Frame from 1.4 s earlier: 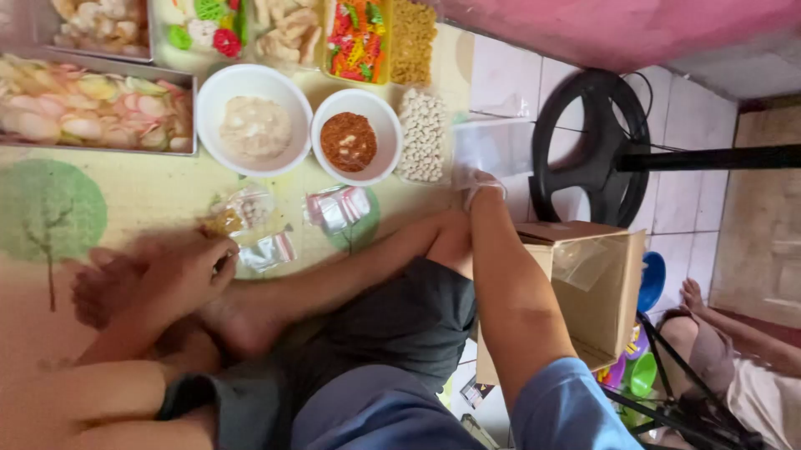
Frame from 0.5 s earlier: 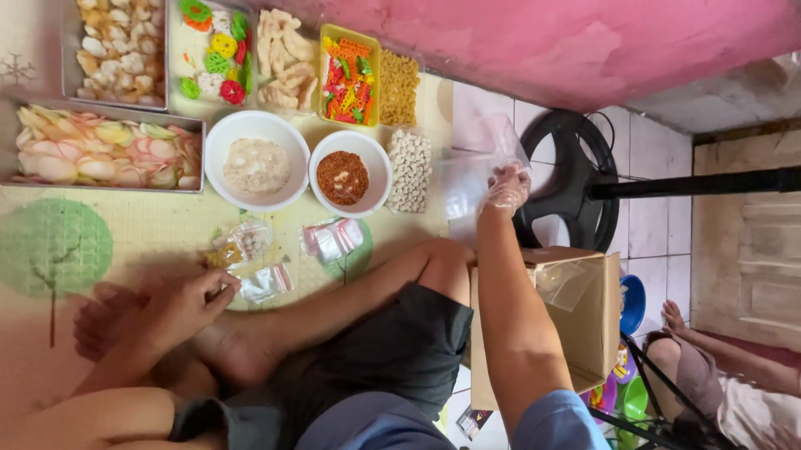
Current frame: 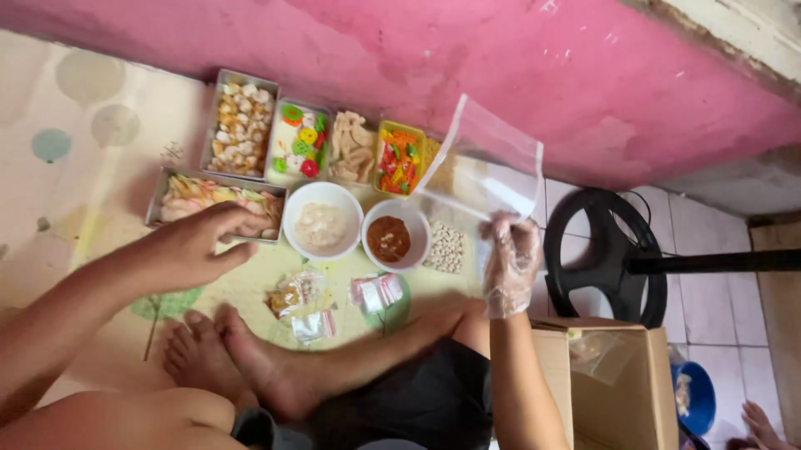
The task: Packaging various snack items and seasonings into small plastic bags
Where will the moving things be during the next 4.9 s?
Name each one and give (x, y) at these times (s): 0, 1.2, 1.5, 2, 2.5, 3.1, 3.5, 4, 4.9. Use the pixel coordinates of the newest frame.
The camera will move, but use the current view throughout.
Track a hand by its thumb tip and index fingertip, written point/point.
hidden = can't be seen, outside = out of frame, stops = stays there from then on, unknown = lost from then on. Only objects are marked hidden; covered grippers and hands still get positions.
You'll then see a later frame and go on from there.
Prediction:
clear plastic zip pouch: (482, 162) (447, 185) (459, 178) (451, 174) (442, 192) (432, 183) (428, 189) (382, 138) (421, 121)
clear plastic zip pouch: (482, 165) (451, 188) (463, 181) (455, 178) (450, 195) (448, 196) (449, 208) (558, 182) (503, 243)
left hand: (250, 248)/(275, 223) (432, 109)/(442, 86) (448, 91)/(447, 84) (432, 89)/(427, 83) (438, 122)/(425, 133) (441, 139)/(435, 132) (446, 157)/(438, 147) (373, 94)/(369, 102) (392, 91)/(401, 73)
right hand: (502, 225)/(504, 221) (492, 251)/(490, 246) (496, 253)/(500, 259) (519, 242)/(516, 248) (509, 232)/(511, 216) (483, 215)/(501, 205) (487, 198)/(500, 199) (586, 203)/(602, 203) (512, 234)/(515, 223)

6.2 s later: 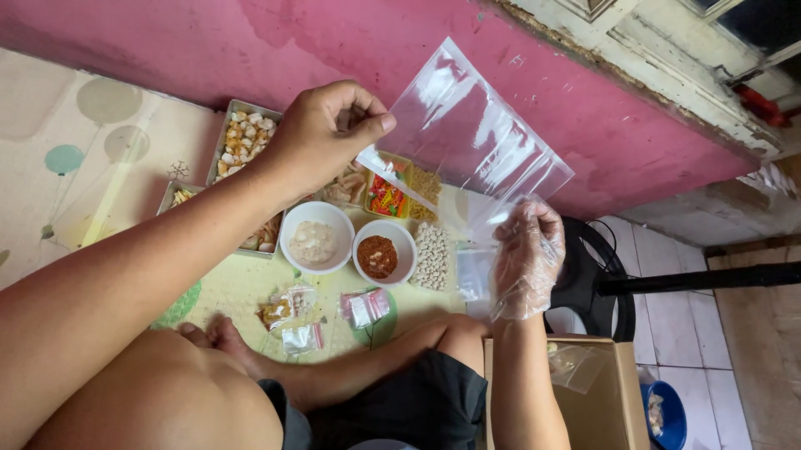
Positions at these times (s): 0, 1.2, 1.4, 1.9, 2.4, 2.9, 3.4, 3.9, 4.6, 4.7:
clear plastic zip pouch: (466, 144) (367, 214) (373, 222) (393, 213) (390, 220) (390, 220) (398, 208) (395, 236) (399, 236) (401, 232)
left hand: (389, 124)/(384, 126) (419, 193)/(413, 184) (421, 193)/(414, 188) (414, 188)/(420, 177) (418, 184)/(409, 187) (422, 184)/(408, 188) (421, 201)/(407, 208) (421, 204)/(404, 216) (424, 203)/(417, 217) (423, 201)/(415, 213)
right hand: (529, 207)/(530, 210) (439, 213)/(449, 200) (436, 206)/(444, 202) (443, 201)/(445, 197) (441, 196)/(443, 191) (442, 186)/(442, 180) (438, 192)/(438, 196) (440, 200)/(438, 205) (445, 197)/(436, 195) (445, 197)/(438, 189)

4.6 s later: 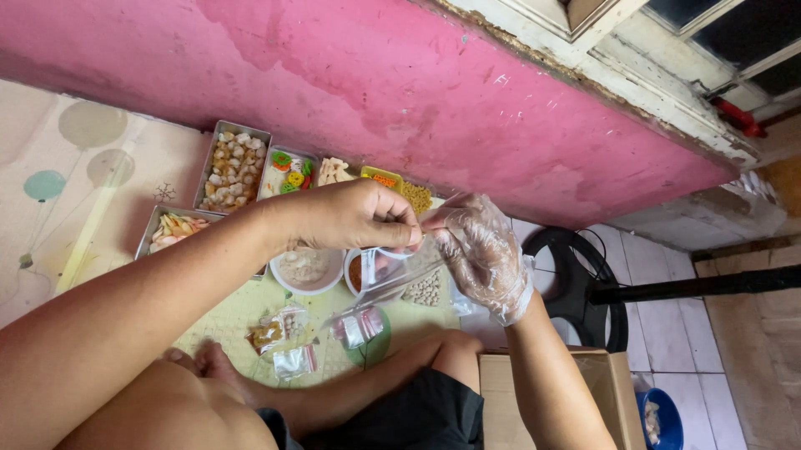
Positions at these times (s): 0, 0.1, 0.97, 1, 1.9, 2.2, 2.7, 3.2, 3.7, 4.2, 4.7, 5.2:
clear plastic zip pouch: (390, 269) (393, 265) (394, 243) (393, 237) (397, 215) (402, 215) (401, 239) (390, 300) (411, 297) (403, 211) (411, 203) (417, 221)
left hand: (415, 233)/(408, 247) (414, 231)/(406, 242) (402, 223)/(388, 233) (401, 219)/(387, 230) (384, 239)/(386, 225) (384, 220)/(385, 223) (385, 238)/(389, 236) (389, 321)/(381, 337) (427, 332)/(398, 336) (420, 266)/(413, 267) (431, 237)/(423, 248) (450, 248)/(427, 265)
right hand: (436, 230)/(427, 228) (436, 231)/(429, 223) (426, 236)/(424, 240) (425, 238)/(423, 241) (404, 242)/(398, 232) (402, 240)/(397, 230) (401, 260)/(401, 251) (426, 327)/(417, 317) (432, 344)/(436, 332) (416, 280)/(431, 268) (437, 230)/(428, 258) (435, 261)/(429, 278)

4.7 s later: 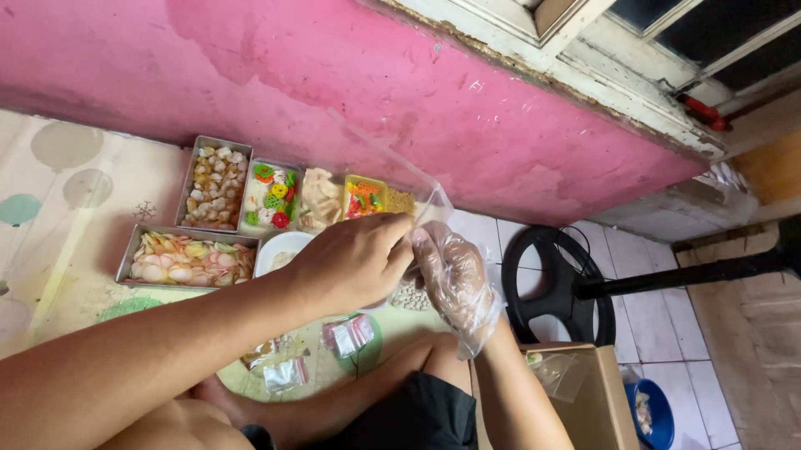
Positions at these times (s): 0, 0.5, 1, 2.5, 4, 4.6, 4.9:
clear plastic zip pouch: (390, 206) (397, 224) (404, 268) (372, 193) (362, 161) (406, 127) (408, 139)
left hand: (411, 239)/(404, 250) (429, 249)/(408, 266) (429, 252)/(411, 281) (392, 229)/(379, 238) (396, 214)/(408, 178) (421, 238)/(443, 212) (423, 242)/(443, 217)
right hand: (417, 232)/(410, 260) (416, 262)/(411, 279) (447, 272)/(443, 296) (408, 230)/(428, 244) (411, 212)/(418, 176) (434, 131)/(427, 120) (425, 169)/(430, 119)

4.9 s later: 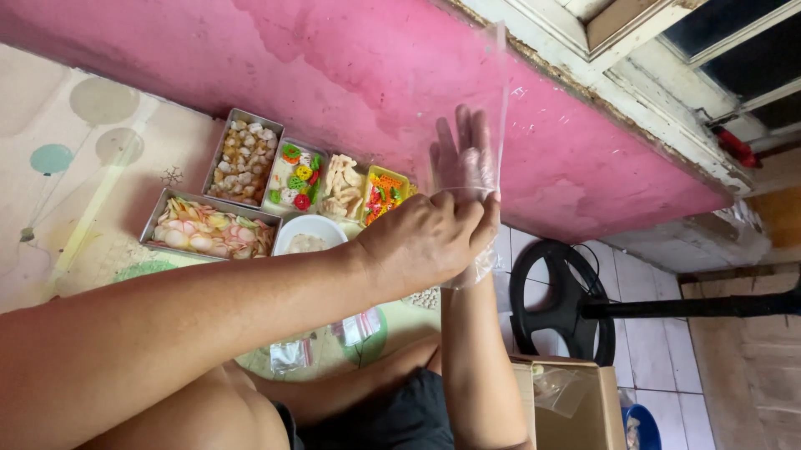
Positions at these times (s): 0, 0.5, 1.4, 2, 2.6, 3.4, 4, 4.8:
clear plastic zip pouch: (461, 131) (439, 192) (458, 216) (465, 216) (445, 202) (470, 217) (474, 230) (474, 246)
left hand: (466, 234)/(488, 212) (454, 119)/(360, 81) (410, 118)/(407, 126) (433, 130)/(389, 110) (489, 181)/(423, 132) (438, 143)/(455, 120) (435, 157)/(424, 163) (439, 169)/(449, 156)
right hand: (472, 163)/(480, 116) (447, 184)/(459, 124) (450, 230)/(433, 179) (493, 215)/(473, 165) (481, 177)/(479, 133) (463, 185)/(459, 130) (464, 203)/(458, 151) (469, 211)/(454, 157)

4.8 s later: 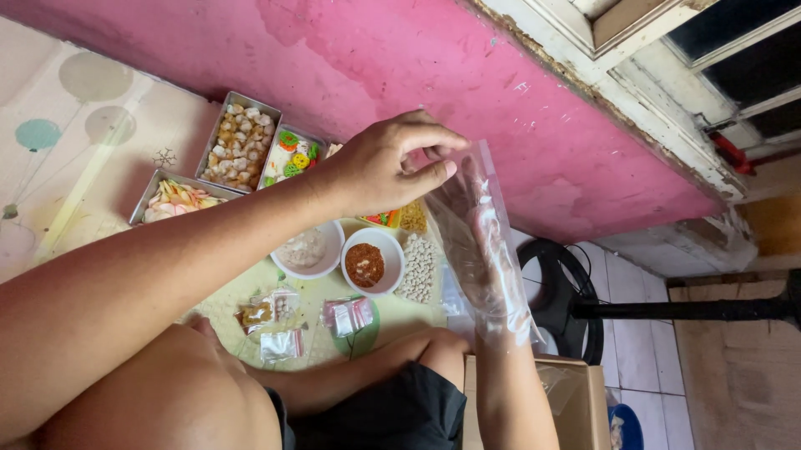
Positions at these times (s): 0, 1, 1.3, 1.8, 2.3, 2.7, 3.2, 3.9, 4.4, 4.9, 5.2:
clear plastic zip pouch: (482, 244) (449, 252) (449, 250) (455, 256) (454, 257) (458, 261) (460, 262) (478, 267) (469, 267) stops
left hand: (449, 164)/(460, 151) (437, 153)/(431, 171) (427, 147)/(433, 158) (416, 180)/(409, 188) (416, 178)/(410, 187) (425, 184)/(422, 182) (422, 185)/(422, 183) (462, 176)/(466, 213) (464, 188)/(467, 190) (461, 189)/(461, 192) (454, 195)/(453, 197)
right hand: (479, 208)/(465, 152) (420, 203)/(417, 162) (423, 212)/(423, 172) (430, 220)/(430, 182) (438, 250)/(436, 206) (449, 226)/(443, 193) (455, 230)/(418, 204) (522, 233)/(459, 201) (498, 236)/(466, 200) (493, 235)/(460, 193) (478, 230)/(459, 184)

